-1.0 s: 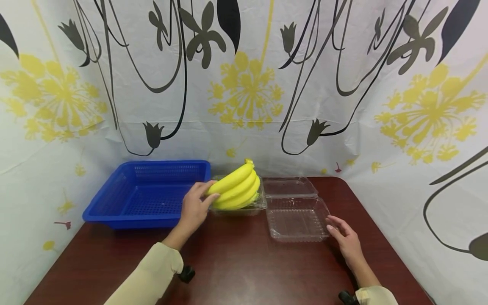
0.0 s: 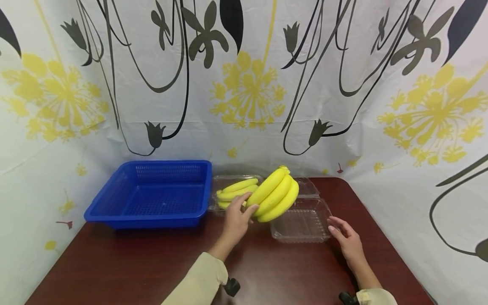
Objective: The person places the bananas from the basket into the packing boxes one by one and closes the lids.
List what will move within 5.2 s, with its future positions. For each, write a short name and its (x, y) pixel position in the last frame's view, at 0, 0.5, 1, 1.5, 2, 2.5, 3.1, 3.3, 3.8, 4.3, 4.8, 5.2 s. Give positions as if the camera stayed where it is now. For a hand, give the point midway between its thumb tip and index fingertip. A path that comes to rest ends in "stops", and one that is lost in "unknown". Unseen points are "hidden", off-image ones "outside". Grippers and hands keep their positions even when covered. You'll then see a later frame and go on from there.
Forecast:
bunch of yellow bananas: (274, 196) (292, 206) (301, 212) (298, 223) stops
left hand: (261, 198) (278, 207) (291, 208) (290, 216) (286, 215) (280, 219) (279, 221) (278, 222) (278, 221) (279, 222) stops
right hand: (335, 223) (335, 223) (335, 223) (335, 223) (335, 222) (334, 222) (337, 220) (339, 213) (337, 190) (339, 187) (341, 188) (343, 189)

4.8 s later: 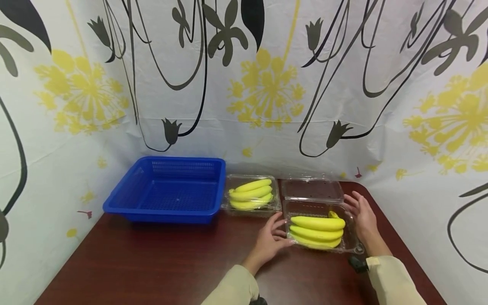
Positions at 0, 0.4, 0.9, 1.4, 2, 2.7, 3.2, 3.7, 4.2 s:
right hand: (360, 193) (363, 195) (364, 194) (364, 194) (367, 196) (373, 215) (359, 220) (360, 230) (361, 230)

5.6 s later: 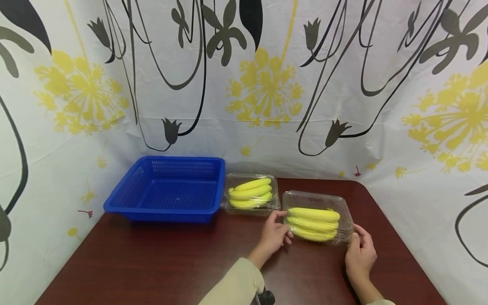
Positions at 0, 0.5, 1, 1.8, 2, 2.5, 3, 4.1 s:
clear plastic clamshell box: (317, 218) (318, 218) (317, 218) (318, 218) (318, 218) (317, 211) (314, 206) (313, 203)
left hand: (293, 220) (296, 220) (292, 220) (294, 229) (294, 228) (294, 218) (292, 215) (285, 211)
right hand: (361, 229) (361, 230) (360, 229) (361, 229) (361, 229) (359, 228) (353, 225) (351, 225)

